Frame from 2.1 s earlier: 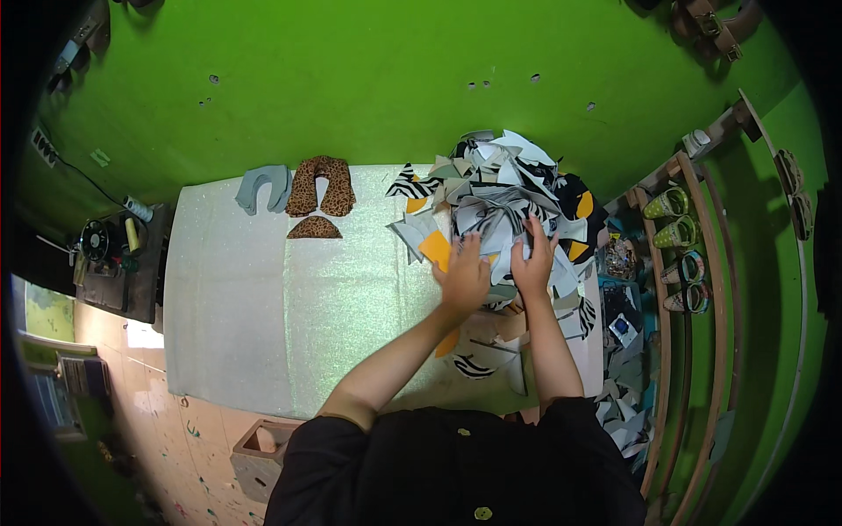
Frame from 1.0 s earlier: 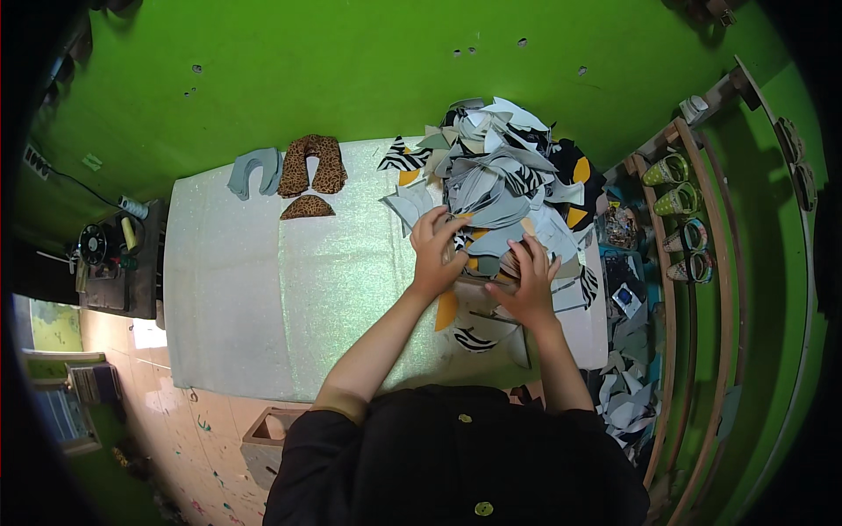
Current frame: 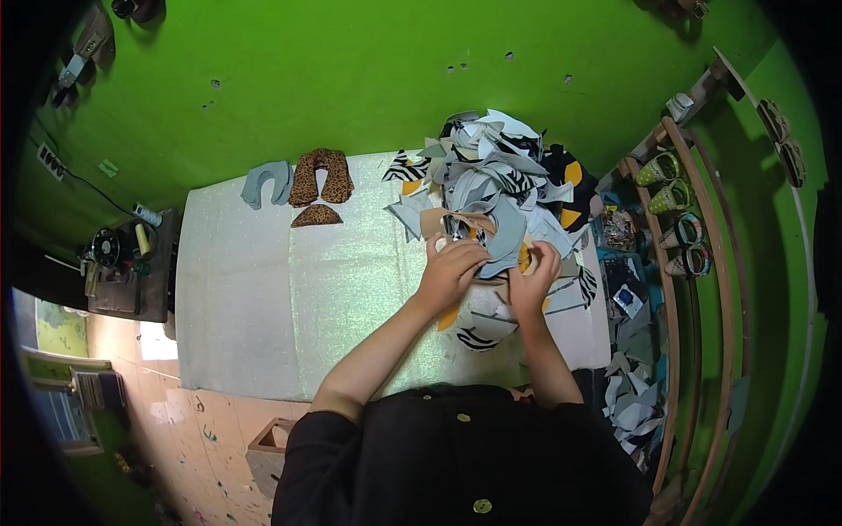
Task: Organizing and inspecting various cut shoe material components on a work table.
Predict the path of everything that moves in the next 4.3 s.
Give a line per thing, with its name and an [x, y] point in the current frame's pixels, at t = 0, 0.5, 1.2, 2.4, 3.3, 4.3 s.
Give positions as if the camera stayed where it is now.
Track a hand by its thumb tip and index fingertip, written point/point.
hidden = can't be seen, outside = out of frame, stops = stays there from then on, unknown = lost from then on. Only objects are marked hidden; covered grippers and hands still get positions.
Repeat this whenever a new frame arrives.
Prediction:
gray U-shaped shoe cutout: [489, 310] [489, 310] [489, 310] [492, 332] [310, 364] [338, 332]
gray U-shaped shoe cutout: [507, 231] [508, 240] [542, 256] [517, 265] stops
left hand: [481, 267]/[488, 261] [481, 259]/[482, 255] [494, 218]/[495, 183] [454, 339]/[466, 333] [324, 347]/[317, 299] [341, 334]/[337, 327]
right hand: [512, 260]/[521, 249] [524, 259]/[530, 250] [561, 223]/[550, 221] [489, 357]/[494, 345] [349, 348]/[337, 331] [388, 333]/[398, 315]

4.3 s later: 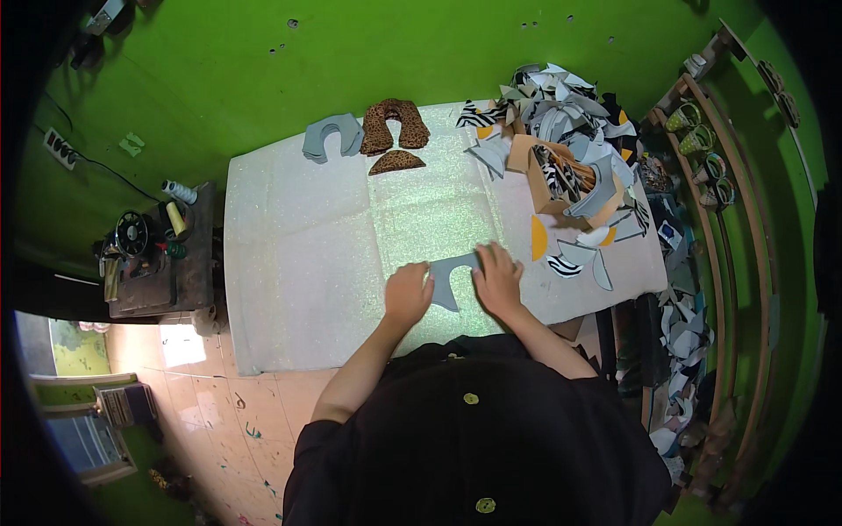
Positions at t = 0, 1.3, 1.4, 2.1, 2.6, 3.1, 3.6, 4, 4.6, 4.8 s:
gray U-shaped shoe cutout: [449, 266] [501, 270] [501, 270] [501, 270] [501, 270] [501, 270] [501, 270] hidden hidden hidden
gray U-shaped shoe cutout: [601, 187] [595, 179] [598, 180] [631, 176] [674, 168] [508, 241] [469, 258] [479, 257] [473, 258] [472, 258]
left hand: [433, 278]/[425, 273] [507, 224]/[514, 211] [521, 223]/[528, 210] [590, 189]/[598, 170] [594, 158]/[597, 135] [469, 253]/[450, 222] [439, 268]/[427, 250] [452, 271]/[440, 246] [456, 274]/[450, 251] [459, 289]/[455, 262]
right hand: [478, 272]/[484, 253] [597, 182]/[604, 183] [590, 190]/[600, 187] [621, 171]/[621, 164] [629, 154]/[632, 152] [501, 257]/[503, 226] [474, 274]/[481, 265] [474, 276]/[484, 252] [465, 278]/[463, 256] [469, 287]/[465, 261]

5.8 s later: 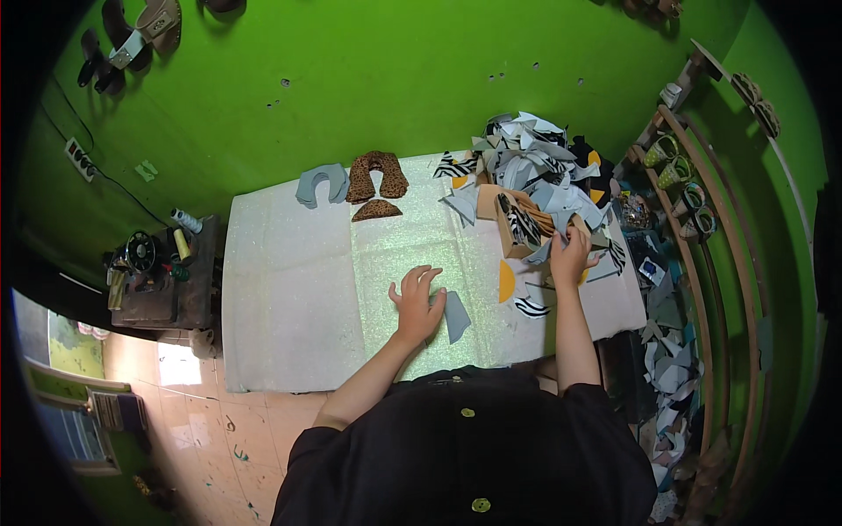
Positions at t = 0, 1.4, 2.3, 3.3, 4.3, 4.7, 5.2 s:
gray U-shaped shoe cutout: [453, 308] [453, 308] hidden hidden [432, 294] [430, 295] [419, 306]
gray U-shaped shoe cutout: [554, 242] [431, 302] stops
left hand: [444, 293]/[439, 272] [416, 311]/[417, 309] [426, 319]/[418, 289] [428, 311]/[425, 289] [423, 325]/[399, 301] [425, 348]/[399, 325] [421, 322]/[399, 302]
right hand: [556, 235]/[567, 229] [448, 310]/[449, 286] [441, 318]/[442, 291] [438, 310]/[437, 297] [450, 320]/[466, 297] [453, 327]/[470, 316] [446, 326]/[465, 309]

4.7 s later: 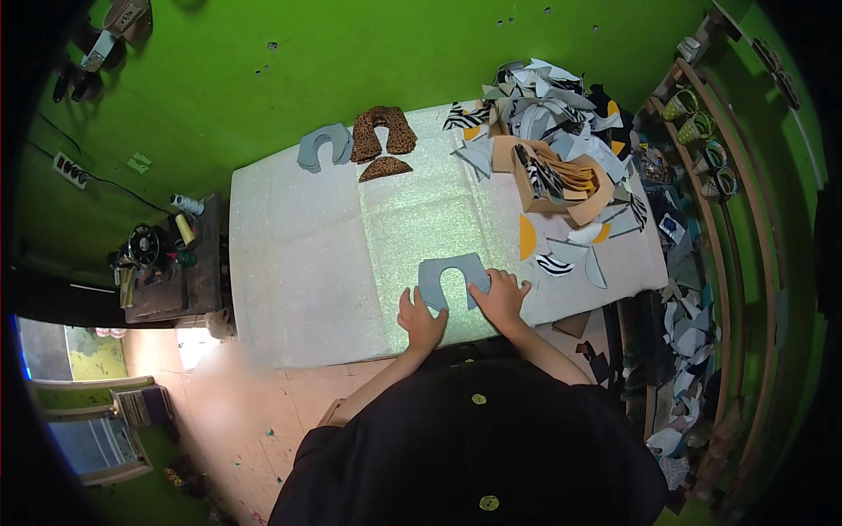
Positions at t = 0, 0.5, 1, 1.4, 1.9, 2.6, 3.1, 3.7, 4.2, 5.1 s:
gray U-shaped shoe cutout: [451, 263] [449, 263] [450, 261] [450, 261] [455, 259] [446, 265] [419, 259] [321, 192] [330, 142] hidden
gray U-shaped shoe cutout: [451, 262] [449, 261] [451, 260] [451, 260] [456, 258] [446, 264] [420, 257] [321, 190] [329, 140] hidden
gray U-shaped shoe cutout: [451, 262] [449, 261] [451, 261] [452, 260] [459, 259] [449, 263] [420, 257] [317, 188] [326, 137] [327, 134]
left hand: [444, 311]/[415, 289] [438, 284]/[414, 265] [439, 281]/[429, 258] [439, 280]/[429, 259] [433, 279]/[406, 260] [432, 291]/[417, 282] [398, 276]/[394, 275] [301, 211]/[298, 208] [312, 162]/[306, 163] [323, 173]/[319, 156]
right hand: [472, 288]/[489, 275] [465, 287]/[484, 268] [463, 277]/[470, 255] [460, 277]/[472, 250] [466, 280]/[487, 269] [465, 284]/[472, 271] [441, 277]/[447, 264] [342, 205]/[349, 197] [349, 147]/[356, 147] [339, 159]/[344, 152]

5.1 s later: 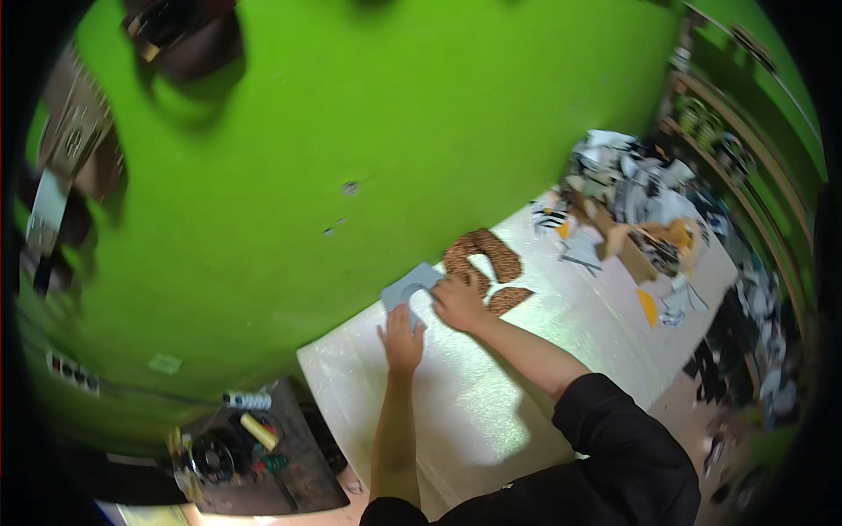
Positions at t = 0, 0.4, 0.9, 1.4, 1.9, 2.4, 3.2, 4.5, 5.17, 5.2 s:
gray U-shaped shoe cutout: hidden hidden hidden hidden [678, 212] [689, 197] [673, 332] [682, 343] stops
gray U-shaped shoe cutout: hidden hidden hidden hidden hidden hidden [641, 196] [673, 162] [664, 312] [664, 313]
left hand: [416, 325]/[401, 306] [477, 368]/[460, 347] [588, 364]/[587, 344] [656, 298]/[653, 277] [655, 267]/[647, 242] [657, 286]/[650, 260] [641, 359]/[630, 361] [637, 314]/[630, 304] [662, 316]/[652, 315] [660, 316]/[651, 314]
right hand: [434, 305]/[434, 294] [490, 358]/[487, 345] [616, 343]/[615, 333] [661, 294]/[661, 286] [656, 220]/[653, 218] [665, 198]/[663, 192] [655, 331]/[648, 329] [677, 151]/[671, 148] [681, 321]/[661, 288] [674, 332]/[655, 296]

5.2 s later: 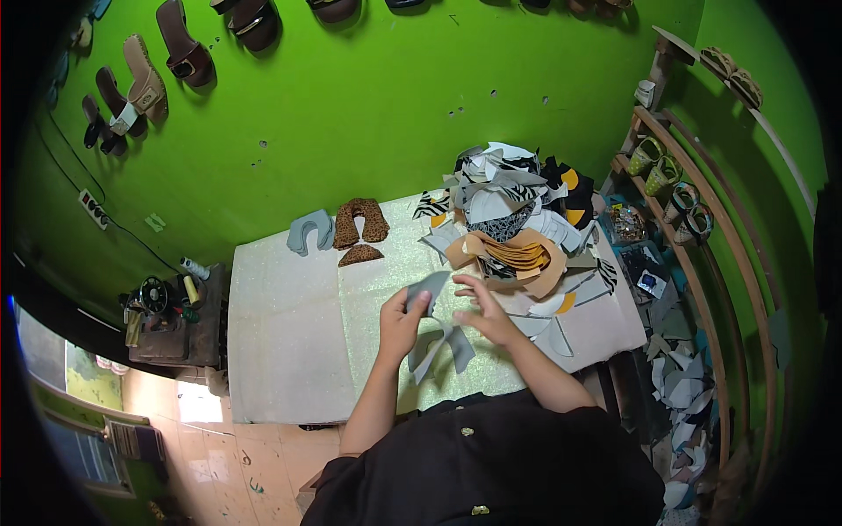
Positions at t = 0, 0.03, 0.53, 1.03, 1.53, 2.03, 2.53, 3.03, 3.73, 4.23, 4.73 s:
gray U-shaped shoe cutout: [455, 339] [455, 339] [455, 339] [455, 339] [455, 339] hidden hidden hidden [415, 326] [326, 268] [309, 223]
gray U-shaped shoe cutout: [428, 292] [425, 292] [418, 314] [455, 296] [436, 333] [435, 337] [434, 334] [438, 338] [415, 323] [328, 266] [311, 222]
left hand: [435, 299]/[434, 299] [428, 296]/[431, 296] [389, 285]/[401, 283] [382, 315]/[410, 322] [423, 329]/[432, 331] [418, 343]/[415, 347] [421, 341]/[412, 333] [429, 353]/[421, 337] [399, 340]/[394, 340] [317, 285]/[311, 278] [303, 240]/[295, 235]
right hand: [454, 315]/[456, 280] [450, 326]/[453, 287] [455, 323]/[439, 323] [460, 314]/[449, 298] [434, 350]/[437, 324] [453, 335]/[458, 335] [454, 336]/[462, 336] [450, 344]/[453, 329] [435, 325]/[442, 324] [353, 266]/[356, 256] [333, 231]/[332, 222]

